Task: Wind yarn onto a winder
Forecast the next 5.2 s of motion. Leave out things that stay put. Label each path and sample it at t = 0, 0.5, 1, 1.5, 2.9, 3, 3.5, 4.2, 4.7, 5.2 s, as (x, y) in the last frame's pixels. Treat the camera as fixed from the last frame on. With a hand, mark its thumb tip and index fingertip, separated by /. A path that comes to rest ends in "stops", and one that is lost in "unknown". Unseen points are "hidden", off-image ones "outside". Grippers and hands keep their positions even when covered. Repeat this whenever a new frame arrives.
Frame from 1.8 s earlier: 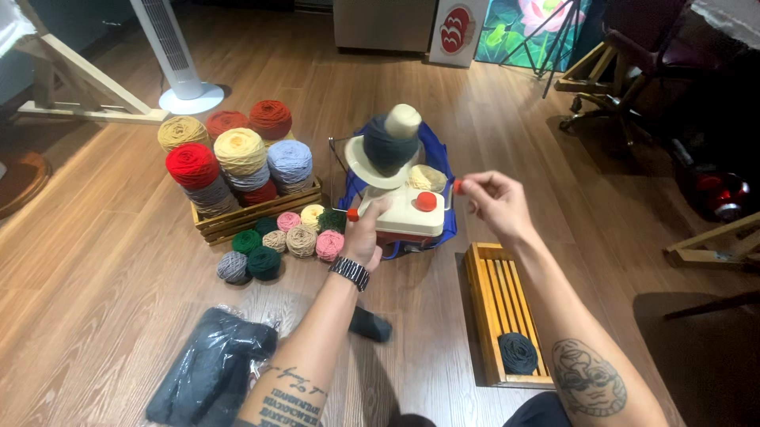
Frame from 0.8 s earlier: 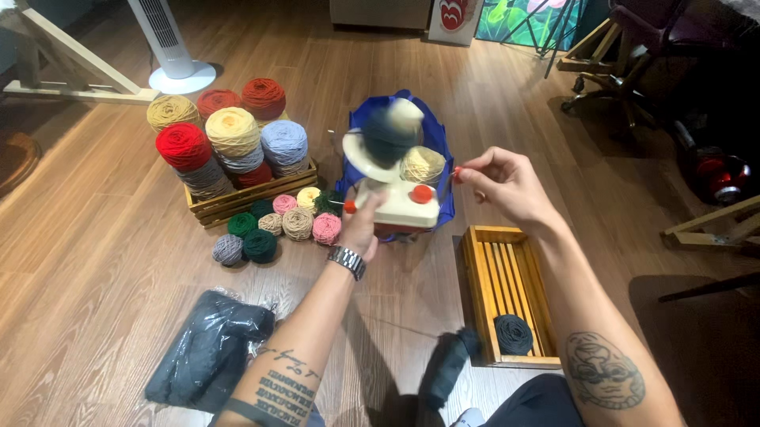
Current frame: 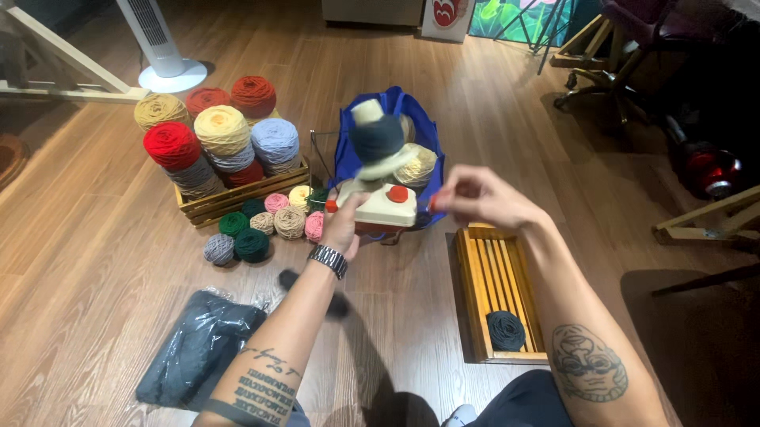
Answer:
left hand: (369, 193)/(354, 181) (381, 196)/(364, 185) (372, 201)/(359, 191) (370, 200)/(353, 189) (367, 198)/(353, 189) (366, 201)/(351, 191) (379, 202)/(372, 192) (390, 201)/(371, 191) (372, 200)/(357, 193) (373, 191)/(353, 179)
right hand: (433, 205)/(439, 198) (440, 180)/(446, 170) (418, 246)/(419, 237) (430, 217)/(428, 218) (431, 199)/(432, 195) (422, 226)/(422, 226) (445, 175)/(445, 170) (451, 174)/(449, 168) (431, 215)/(431, 211) (434, 233)/(438, 230)

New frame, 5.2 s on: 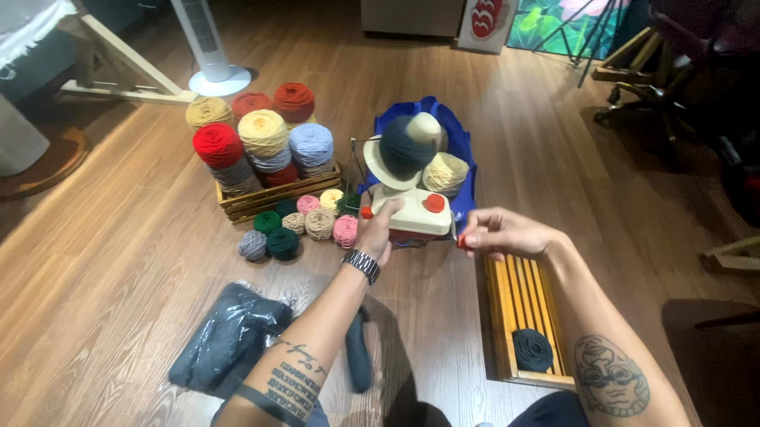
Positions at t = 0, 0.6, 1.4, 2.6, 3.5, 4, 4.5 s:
cream and red hand-crank yarn winder: (408, 198) (407, 199) (402, 192) (404, 192) (397, 186) (414, 198) (402, 188)
left hand: (404, 198)/(384, 185) (402, 201)/(385, 189) (396, 195)/(379, 186) (395, 196)/(380, 179) (386, 191)/(370, 175) (408, 205)/(392, 191) (395, 195)/(379, 182)
right hand: (463, 242)/(467, 240) (476, 200)/(476, 198) (468, 201)/(467, 194) (450, 241)/(450, 234) (445, 241)/(447, 232) (481, 179)/(485, 169) (452, 246)/(451, 234)

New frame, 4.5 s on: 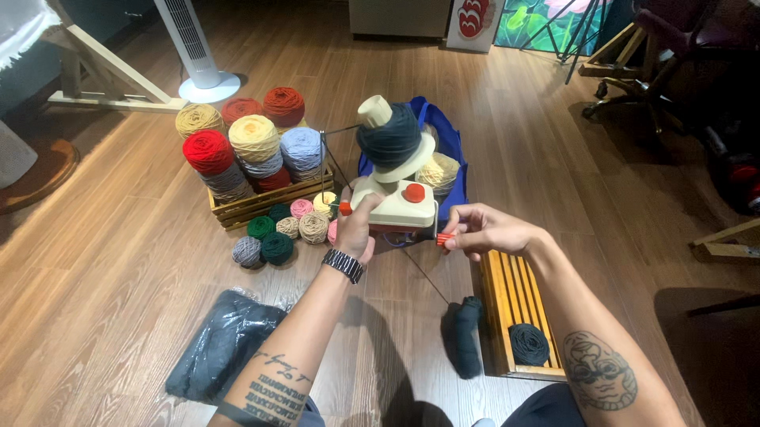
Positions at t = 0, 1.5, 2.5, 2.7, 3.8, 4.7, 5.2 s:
cream and red hand-crank yarn winder: (393, 190) (406, 203) (406, 203) (396, 200) (387, 192) (388, 192) (406, 202)
left hand: (387, 196)/(370, 184) (397, 207)/(381, 188) (398, 206)/(383, 189) (392, 202)/(373, 194) (378, 195)/(358, 186) (379, 193)/(360, 177) (400, 206)/(383, 190)
right hand: (445, 245)/(443, 233) (473, 180)/(476, 177) (472, 181)/(473, 178) (459, 212)/(458, 211) (437, 244)/(438, 233) (448, 238)/(448, 226) (466, 179)/(467, 176)

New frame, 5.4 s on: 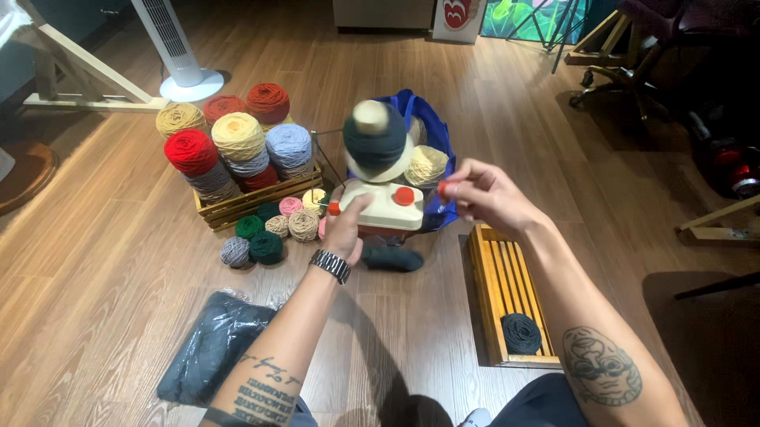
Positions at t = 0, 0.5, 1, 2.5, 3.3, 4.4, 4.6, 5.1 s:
left hand: (374, 194)/(355, 182) (374, 202)/(360, 188) (369, 190)/(353, 178) (376, 210)/(364, 193) (378, 202)/(361, 192) (383, 207)/(365, 188) (373, 201)/(355, 185) (384, 197)/(369, 186)
right hand: (446, 187)/(447, 183) (436, 207)/(439, 202) (444, 183)/(441, 180) (453, 175)/(450, 172) (442, 218)/(440, 210) (460, 172)/(458, 166) (448, 221)/(450, 213) (458, 175)/(457, 172)

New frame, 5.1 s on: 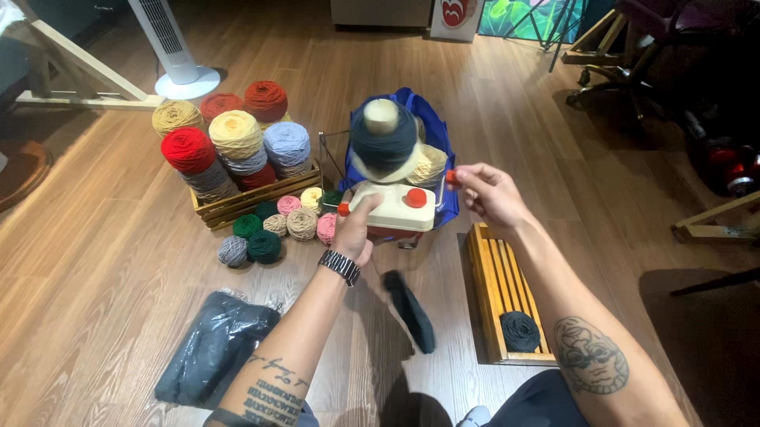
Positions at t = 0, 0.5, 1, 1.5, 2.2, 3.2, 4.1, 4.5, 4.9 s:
cream and red hand-crank yarn winder: (391, 193) (383, 188) (394, 197) (381, 190) (376, 186) (387, 189) (391, 197) (378, 190) (374, 189)
left hand: (384, 195)/(369, 183) (379, 195)/(360, 182) (386, 199)/(366, 189) (373, 200)/(355, 191) (373, 190)/(356, 183) (383, 190)/(361, 184) (385, 203)/(367, 195) (374, 192)/(353, 189) (372, 188)/(351, 188)
right hand: (458, 172)/(457, 169) (443, 243)/(437, 233) (457, 176)/(457, 173) (443, 202)/(443, 196) (430, 221)/(429, 213) (424, 222)/(418, 208) (447, 182)/(446, 167) (438, 187)/(434, 172) (432, 210)/(425, 197)

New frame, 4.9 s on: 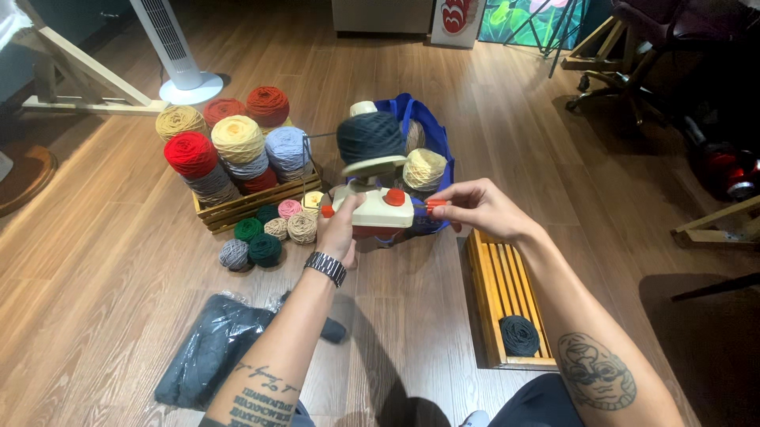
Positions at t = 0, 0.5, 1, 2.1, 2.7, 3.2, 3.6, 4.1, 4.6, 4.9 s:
cream and red hand-crank yarn winder: (373, 193) (365, 190) (370, 191) (372, 191) (372, 194) (382, 193) (374, 195) (391, 201) (369, 194) (388, 201)
left hand: (371, 193)/(350, 193) (363, 190)/(344, 190) (367, 192)/(344, 185) (366, 194)/(346, 180) (365, 200)/(347, 192) (376, 199)/(363, 192) (367, 200)/(348, 190) (386, 207)/(366, 196) (364, 205)/(347, 197) (383, 203)/(364, 194)
right hand: (430, 214)/(423, 202) (424, 227)/(417, 218) (421, 241)/(415, 235) (417, 239)/(418, 232) (430, 212)/(431, 205) (432, 208)/(435, 197) (433, 206)/(434, 205) (441, 198)/(446, 189) (416, 242)/(418, 239) (451, 182)/(450, 175)

